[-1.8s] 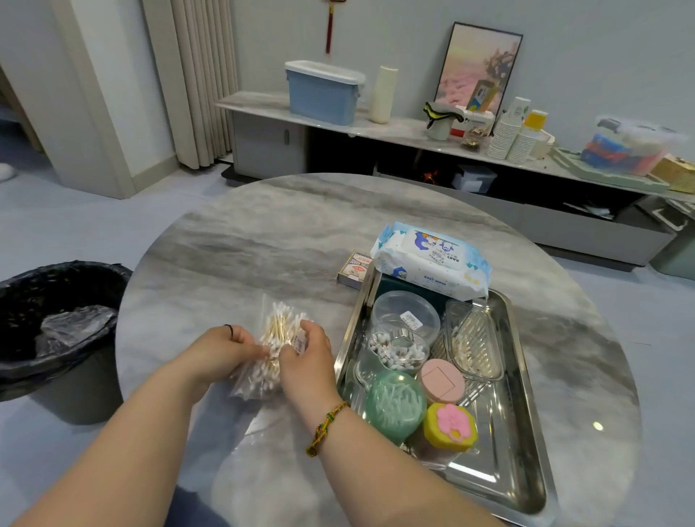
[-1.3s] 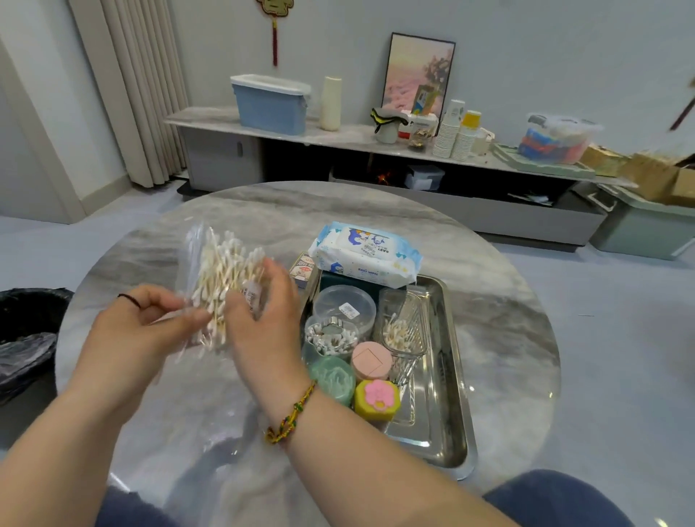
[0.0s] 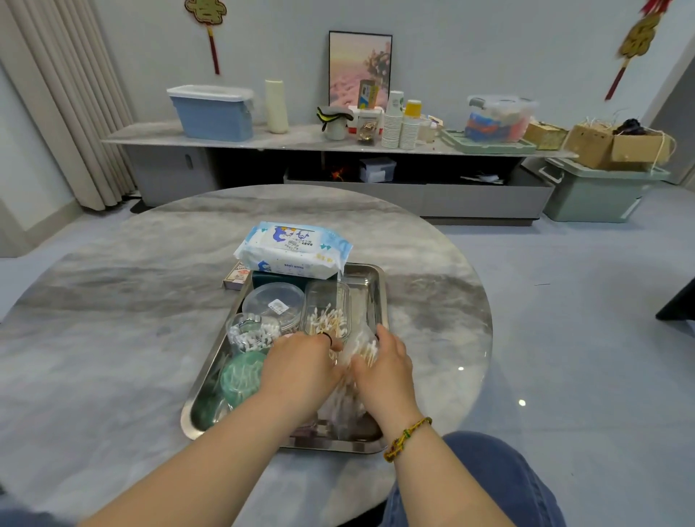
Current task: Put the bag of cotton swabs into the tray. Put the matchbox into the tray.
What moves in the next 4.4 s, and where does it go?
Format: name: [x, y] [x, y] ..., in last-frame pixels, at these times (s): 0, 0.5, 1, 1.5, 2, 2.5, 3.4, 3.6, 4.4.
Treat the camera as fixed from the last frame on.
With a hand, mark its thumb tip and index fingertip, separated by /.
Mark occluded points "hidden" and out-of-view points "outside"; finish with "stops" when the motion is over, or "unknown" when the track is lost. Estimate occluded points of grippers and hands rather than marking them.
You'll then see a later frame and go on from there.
small playing-card box (matchbox): [238, 276] [238, 276] [238, 276] [238, 276] [238, 276] [238, 271] [236, 271] [242, 272] [198, 289]
left hand: [343, 348]/[342, 331] [242, 318]/[243, 288] [237, 333]/[237, 319] [216, 316]/[223, 314] [213, 302]/[217, 305] [238, 272]/[235, 278] [246, 274]/[237, 269] [244, 275]/[248, 268] [213, 301]/[174, 275]
right hand: [355, 352]/[373, 322] [341, 345]/[351, 323] [342, 350]/[341, 328] [318, 308]/[346, 294] [329, 299]/[341, 287] [323, 308]/[340, 284] [328, 302]/[342, 280] [345, 302]/[351, 291] [344, 300]/[342, 290]

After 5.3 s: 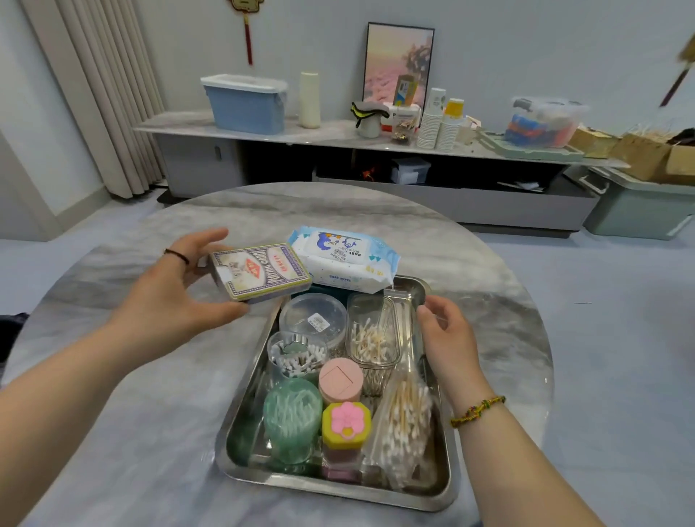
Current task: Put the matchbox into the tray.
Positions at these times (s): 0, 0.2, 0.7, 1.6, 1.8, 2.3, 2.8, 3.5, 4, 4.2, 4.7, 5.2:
clear bag of cotton swabs: [400, 424] [400, 424] [400, 424] [399, 365] [393, 345] [349, 324] [349, 324] [386, 334] [427, 341] [411, 347] [406, 331] [404, 339]
small playing-card box (matchbox): [260, 272] [342, 304] [430, 354] [465, 389] [455, 403] [395, 405] [388, 426] [400, 439] stops
left hand: [258, 318]/[242, 239] [335, 348]/[333, 270] [418, 354]/[395, 296] [384, 323]/[376, 343] [373, 303]/[367, 326] [329, 285]/[318, 310] [329, 286]/[316, 312] [371, 305]/[358, 328] [430, 326]/[428, 349] [400, 337]/[410, 333] [379, 358]/[374, 333] [372, 321]/[365, 309]
right hand: [418, 302]/[421, 289] [396, 317]/[415, 270] [400, 378]/[416, 332] [438, 380]/[468, 352] [425, 402]/[459, 371] [373, 413]/[418, 362] [387, 427]/[390, 382] [417, 336]/[417, 324] [408, 368]/[429, 323] [414, 369]/[417, 334] [387, 363]/[396, 328] [396, 341]/[402, 326]

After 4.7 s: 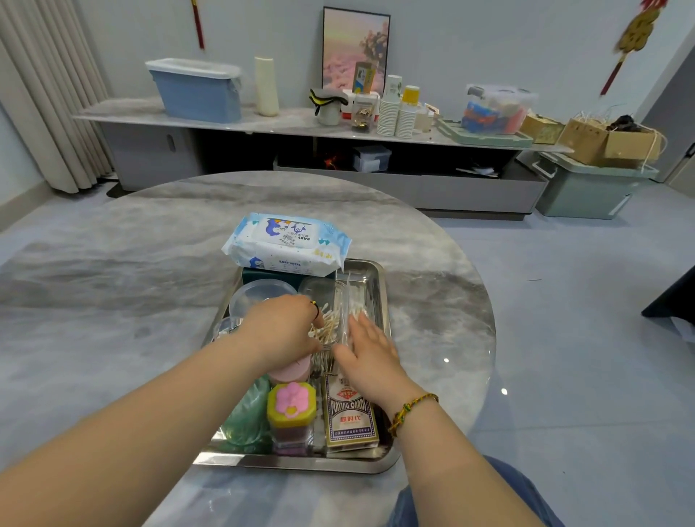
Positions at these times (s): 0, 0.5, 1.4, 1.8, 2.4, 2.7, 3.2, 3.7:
clear bag of cotton swabs: [354, 310] [351, 317] [358, 337] stops
metal tray with toiletries: [298, 359] [298, 359] [299, 362] [297, 360] [207, 329] [132, 315] [61, 304] [53, 298]
left hand: [325, 336]/[322, 314] [316, 301]/[312, 290] [199, 344]/[205, 327] [196, 377]/[205, 356] [105, 343]/[109, 327] [19, 333]/[20, 320] outside outside
right hand: [334, 341]/[345, 308] [341, 319]/[349, 305] [385, 342]/[385, 329] [378, 387]/[379, 358] [278, 338]/[276, 310] [210, 324]/[209, 298] [145, 311]/[155, 277] [139, 305]/[140, 276]

